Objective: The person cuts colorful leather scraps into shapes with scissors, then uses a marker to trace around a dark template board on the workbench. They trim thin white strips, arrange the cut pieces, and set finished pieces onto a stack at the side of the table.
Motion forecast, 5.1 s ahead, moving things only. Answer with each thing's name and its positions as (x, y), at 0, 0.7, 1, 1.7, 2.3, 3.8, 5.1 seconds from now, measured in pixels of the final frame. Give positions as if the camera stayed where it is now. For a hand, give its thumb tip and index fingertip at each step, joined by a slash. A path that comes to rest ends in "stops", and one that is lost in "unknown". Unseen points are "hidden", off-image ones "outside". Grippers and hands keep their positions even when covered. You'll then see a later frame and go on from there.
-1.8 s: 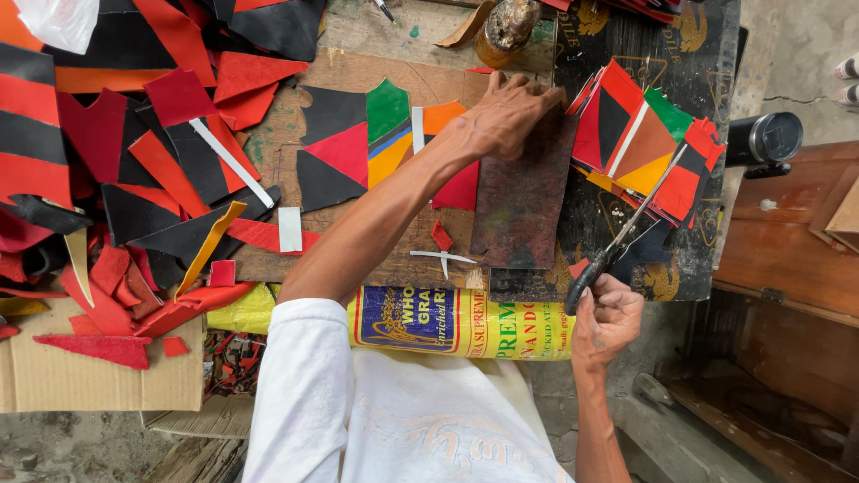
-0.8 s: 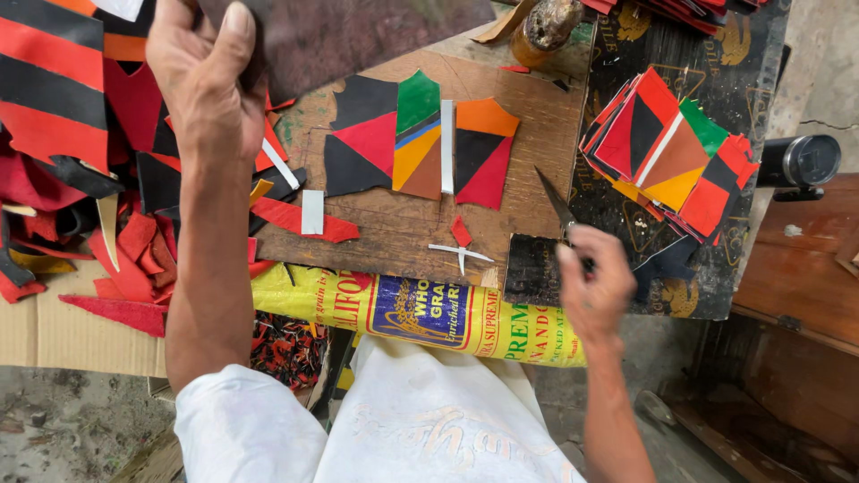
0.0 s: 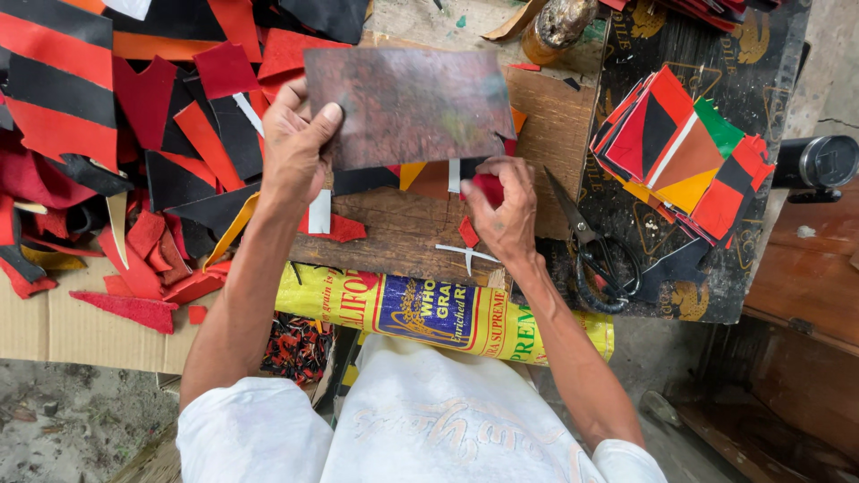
dark rectangular template board: (409, 107) (414, 144) (419, 148) (433, 148) stops
left hand: (335, 108)/(323, 83) (352, 138)/(340, 121) (356, 140)/(333, 144) (360, 141)/(343, 146) (363, 147)/(341, 141) (444, 183)/(459, 142) (406, 171)/(424, 136)
right hand: (466, 189)/(483, 173) (456, 200)/(473, 156) (459, 199)/(473, 160) (473, 197)/(492, 163) (455, 200)/(486, 157) (529, 132)/(531, 115) (458, 198)/(480, 162)

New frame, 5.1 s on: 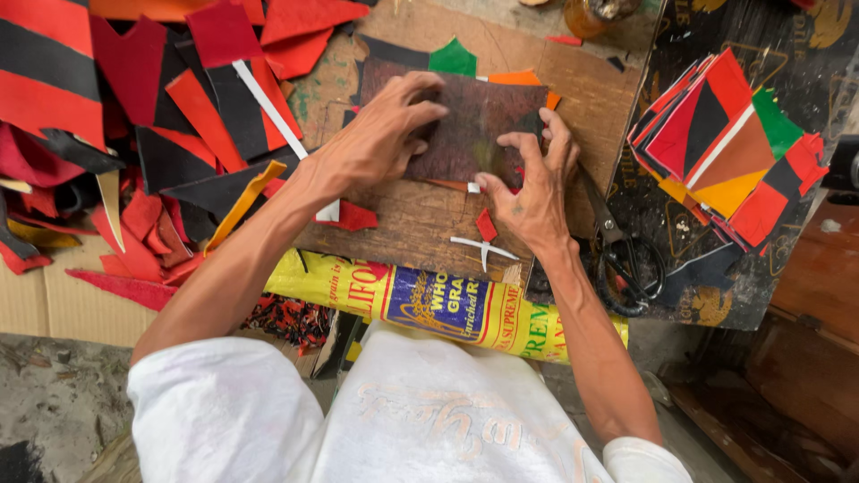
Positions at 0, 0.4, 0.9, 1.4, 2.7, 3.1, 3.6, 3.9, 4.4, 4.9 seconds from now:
left hand: (422, 149)/(443, 112) (362, 162)/(368, 101) (364, 155)/(369, 101) (365, 154)/(381, 85) (359, 147)/(371, 57) (359, 142)/(367, 64) (366, 149)/(364, 59) (369, 149)/(368, 62) (367, 149)/(373, 68) (362, 149)/(369, 72)
right hand: (476, 182)/(503, 145) (477, 187)/(505, 146) (480, 184)/(511, 139) (479, 177)/(513, 133) (484, 176)/(513, 131) (484, 175)/(514, 128) (487, 176)/(518, 129) (488, 176)/(517, 131) (481, 179)/(515, 132) (479, 184)/(513, 138)

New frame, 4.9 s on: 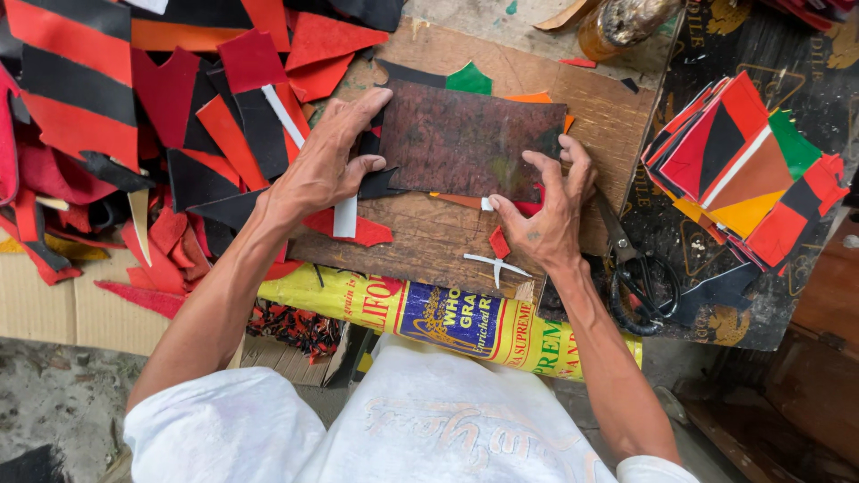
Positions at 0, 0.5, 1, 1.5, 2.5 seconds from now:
left hand: (378, 166)/(387, 93) (479, 180)/(497, 139) (482, 205)/(498, 138) (484, 205)/(499, 148) (476, 187)/(492, 141)
right hand: (492, 201)/(527, 156) (497, 197)/(530, 155) (571, 130)/(571, 121) (580, 115)/(577, 111) (487, 211)/(493, 205)

